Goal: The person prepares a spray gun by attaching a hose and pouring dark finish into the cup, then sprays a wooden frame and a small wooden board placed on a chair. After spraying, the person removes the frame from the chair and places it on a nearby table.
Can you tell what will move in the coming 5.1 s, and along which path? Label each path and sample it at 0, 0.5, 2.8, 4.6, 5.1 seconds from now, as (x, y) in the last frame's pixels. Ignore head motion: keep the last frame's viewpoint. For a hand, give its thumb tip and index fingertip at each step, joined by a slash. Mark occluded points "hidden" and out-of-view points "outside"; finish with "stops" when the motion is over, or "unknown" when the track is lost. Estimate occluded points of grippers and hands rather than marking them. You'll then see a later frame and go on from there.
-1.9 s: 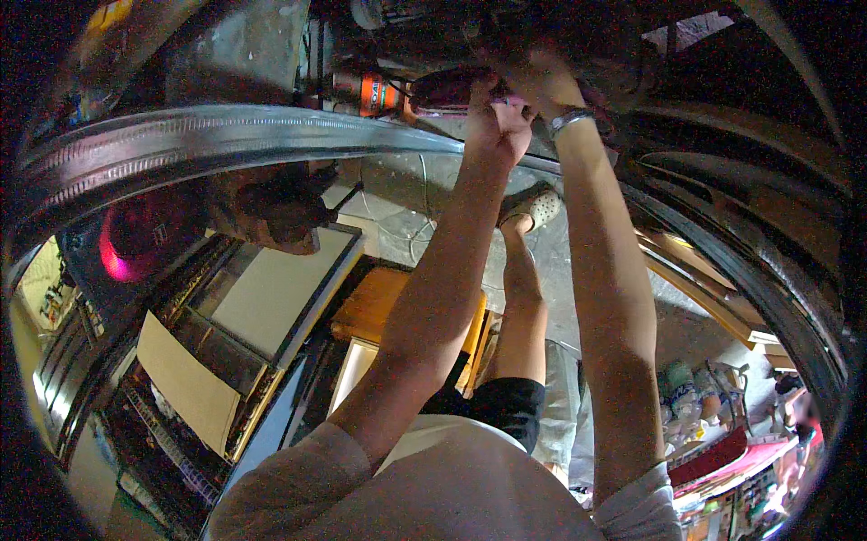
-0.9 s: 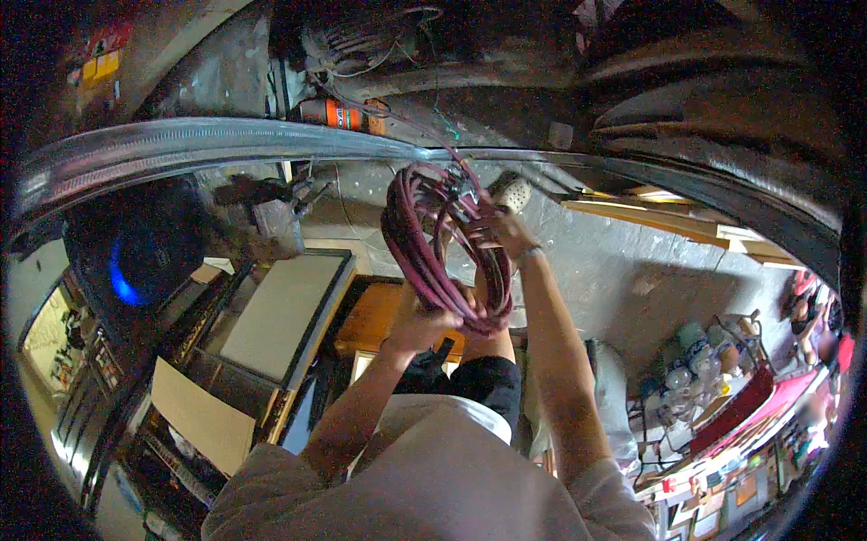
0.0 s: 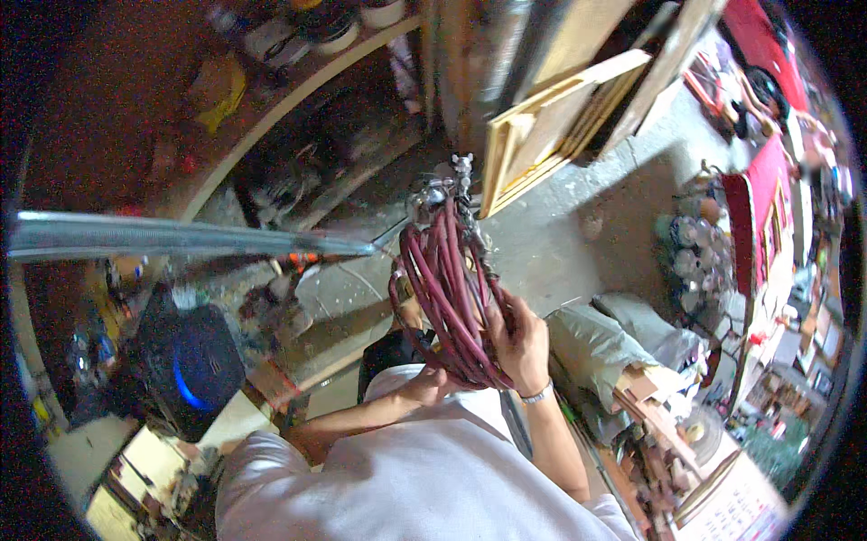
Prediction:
maroon air hose: (447, 300) (659, 285) hidden hidden (788, 162)
metal spray gun with cup: (458, 196) (770, 255) hidden (791, 161) hidden
left hand: (445, 376)/(486, 354) (648, 313)/(662, 324) (730, 64)/(718, 61) (793, 169)/(792, 166) (772, 155)/(767, 146)
right hand: (494, 307)/(500, 290) (769, 386)/(765, 367) unknown

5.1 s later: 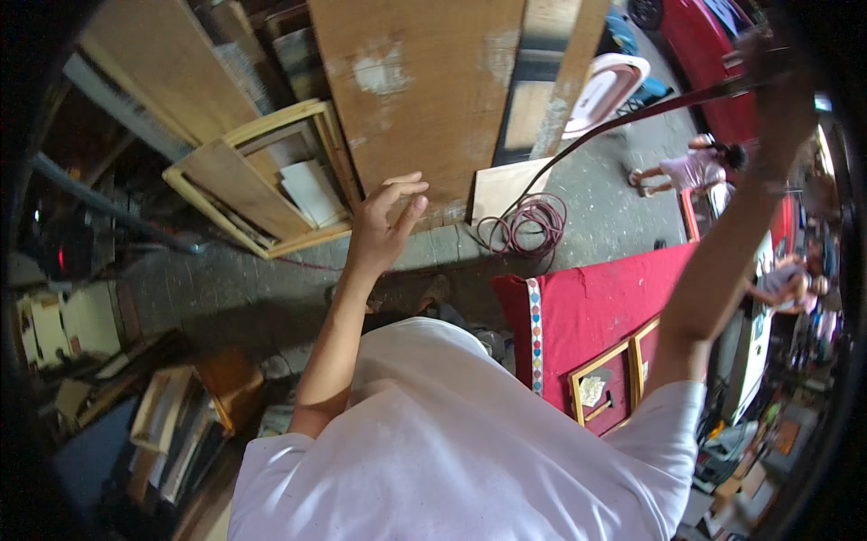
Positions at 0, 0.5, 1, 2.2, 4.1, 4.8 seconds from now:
maroon air hose: (528, 226) (324, 277) (213, 280) (416, 175) (67, 316) (74, 278)
metal spray gun with cup: (772, 61) (193, 119) (160, 328) (144, 325) hidden (72, 260)
left hand: (427, 201)/(424, 186) (200, 282)/(216, 265) (153, 370)/(162, 352) (163, 330)/(173, 324) unknown
right hand: (727, 71)/(740, 54) (211, 166)/(227, 141) (177, 354)/(185, 340) (236, 176)/(234, 167) unknown

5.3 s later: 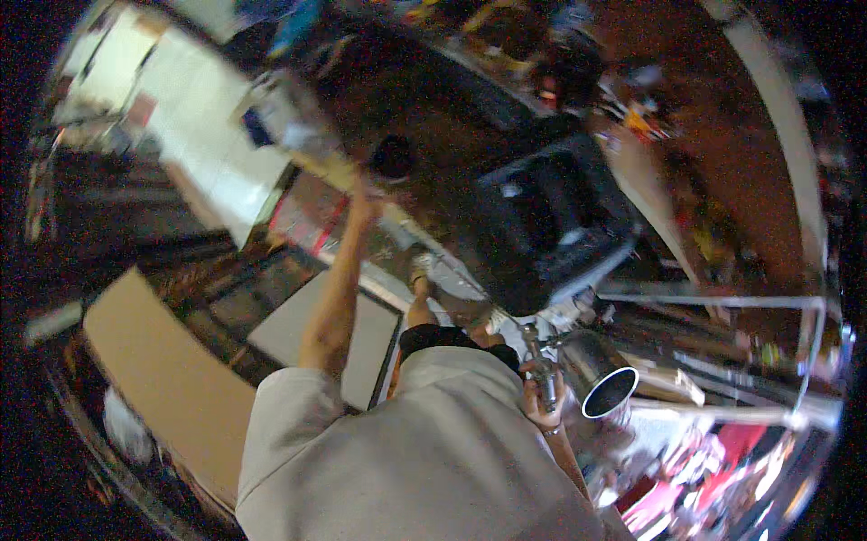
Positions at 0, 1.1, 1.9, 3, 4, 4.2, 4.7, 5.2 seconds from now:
metal spray gun with cup: (572, 368) (629, 380) (645, 401) (636, 400) (639, 396) (641, 395) (632, 409) (635, 400)
clear plastic jar of dark finish: (393, 158) (520, 239) (691, 409) (699, 436) (712, 441) (718, 446) (731, 442) (734, 445)
left hand: (401, 192)/(362, 153) (586, 275)/(568, 192) (654, 418)/(719, 394) (675, 427)/(723, 426) (688, 424)/(731, 432) (699, 424)/(733, 438) (707, 431)/(715, 442) (708, 434)/(723, 439)
right hand: (528, 378)/(532, 360) (609, 397)/(611, 394) (622, 423)/(631, 414) (617, 427)/(628, 412) (619, 423)/(630, 409) (621, 422)/(632, 406) stops

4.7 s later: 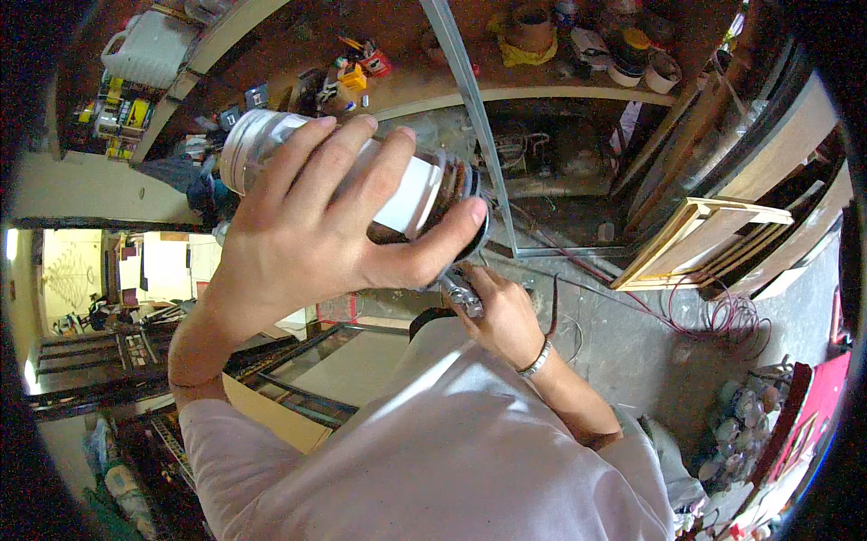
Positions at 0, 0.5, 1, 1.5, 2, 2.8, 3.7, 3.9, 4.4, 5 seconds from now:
maroon air hose: (722, 315) (731, 315) (732, 310) (729, 309) (695, 298) hidden hidden (729, 268) (775, 280) (769, 318)
metal spray gun with cup: (461, 277) (447, 264) (438, 248) (453, 250) (494, 270) (534, 276) (610, 273) (636, 270) (675, 272) (654, 283)
clear plastic jar of dark finish: (355, 176) (358, 173) (346, 168) (377, 200) (392, 226) (396, 59) hidden hidden (493, 30) hidden
metal spray cup lid: hidden hidden hidden hidden hidden hidden hidden (598, 3) outside (717, 261)
left hand: (394, 210)/(457, 208) (398, 213)/(437, 185) (391, 205)/(407, 142) (390, 232)/(337, 150) (444, 285)/(363, 208) (420, 63)/(392, 54) outside outside outside (715, 298)/(745, 250)
right hand: (458, 301)/(463, 270) (448, 304)/(453, 266) (444, 304)/(450, 266) (461, 307)/(466, 278) (481, 314)/(485, 299) (484, 292)/(489, 289) (570, 285)/(584, 266) (604, 282)/(613, 269) (642, 284)/(651, 284) (625, 303)/(653, 283)

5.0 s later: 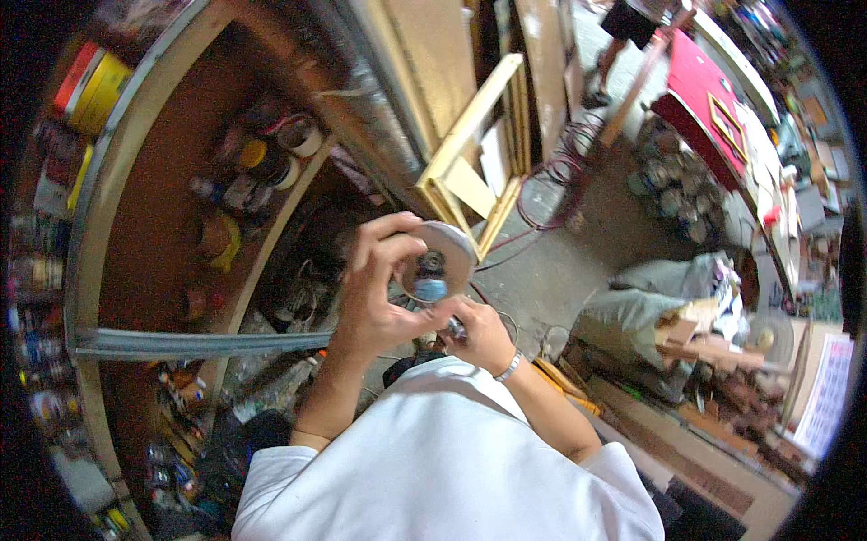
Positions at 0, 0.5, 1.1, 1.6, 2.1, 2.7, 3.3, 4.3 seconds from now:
maroon air hose: (558, 176) (640, 171) (697, 141) (679, 86) (655, 47) (660, 19) outside outside
metal spray gun with cup: (442, 298) (546, 246) (650, 124) (638, 58) outside outside outside outside
metal spray cup lid: (433, 261) (596, 214) (707, 99) (678, 33) outside outside outside outside
left hand: (456, 294)/(425, 244) (624, 240)/(630, 176) (726, 122)/(721, 91) (693, 43)/(688, 25) (656, 69)/(652, 67) (586, 58)/(583, 59) (609, 6)/(606, 14) outside
right hand: (442, 333)/(439, 300) (537, 287)/(547, 244) (651, 157)/(654, 138) (644, 87)/(643, 68) outside outside outside outside

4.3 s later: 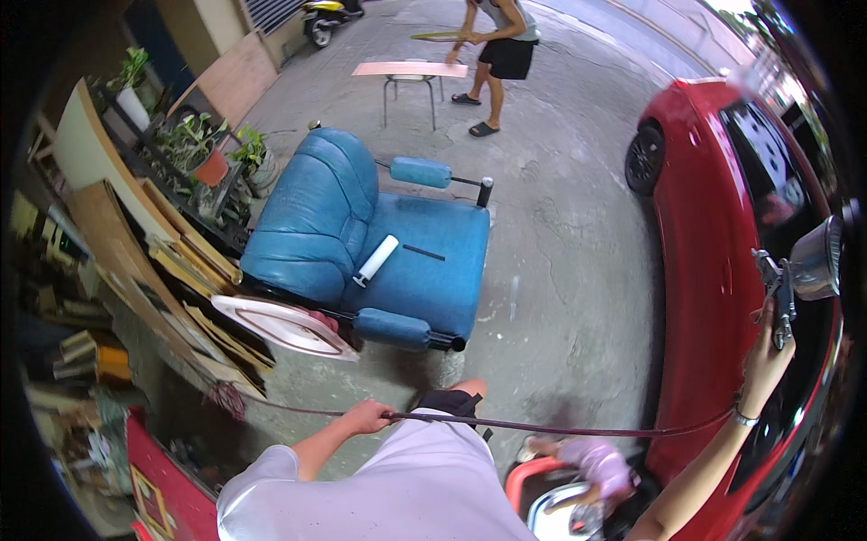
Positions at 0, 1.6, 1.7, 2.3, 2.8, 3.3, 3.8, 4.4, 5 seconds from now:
maroon air hose: (501, 425) (612, 166) (611, 169) (690, 195) (762, 190) (653, 173) (619, 126) (587, 123) (572, 114)
metal spray gun with cup: (797, 277) outside outside outside (612, 6) (657, 38) (633, 38) (595, 13) (546, 7)
metal spray cup lid: (834, 257) hidden hidden hidden hidden (667, 18) (641, 24) (591, 5) outside
left hand: (394, 421)/(392, 419) (586, 263)/(592, 285) (582, 261)/(589, 284) (710, 304)/(713, 307) (810, 326)/(794, 332) (646, 275)/(639, 286) (604, 172)/(599, 177) (578, 175)/(575, 179) (563, 156)/(564, 164)
right hand: (769, 307)/(762, 308) (601, 6)/(600, 5) (599, 5)/(598, 5) (561, 6)/(550, 5) (616, 16)/(603, 15) (656, 50)/(648, 50) (631, 48)/(628, 52) (593, 20)/(593, 21) (547, 15)/(545, 20)

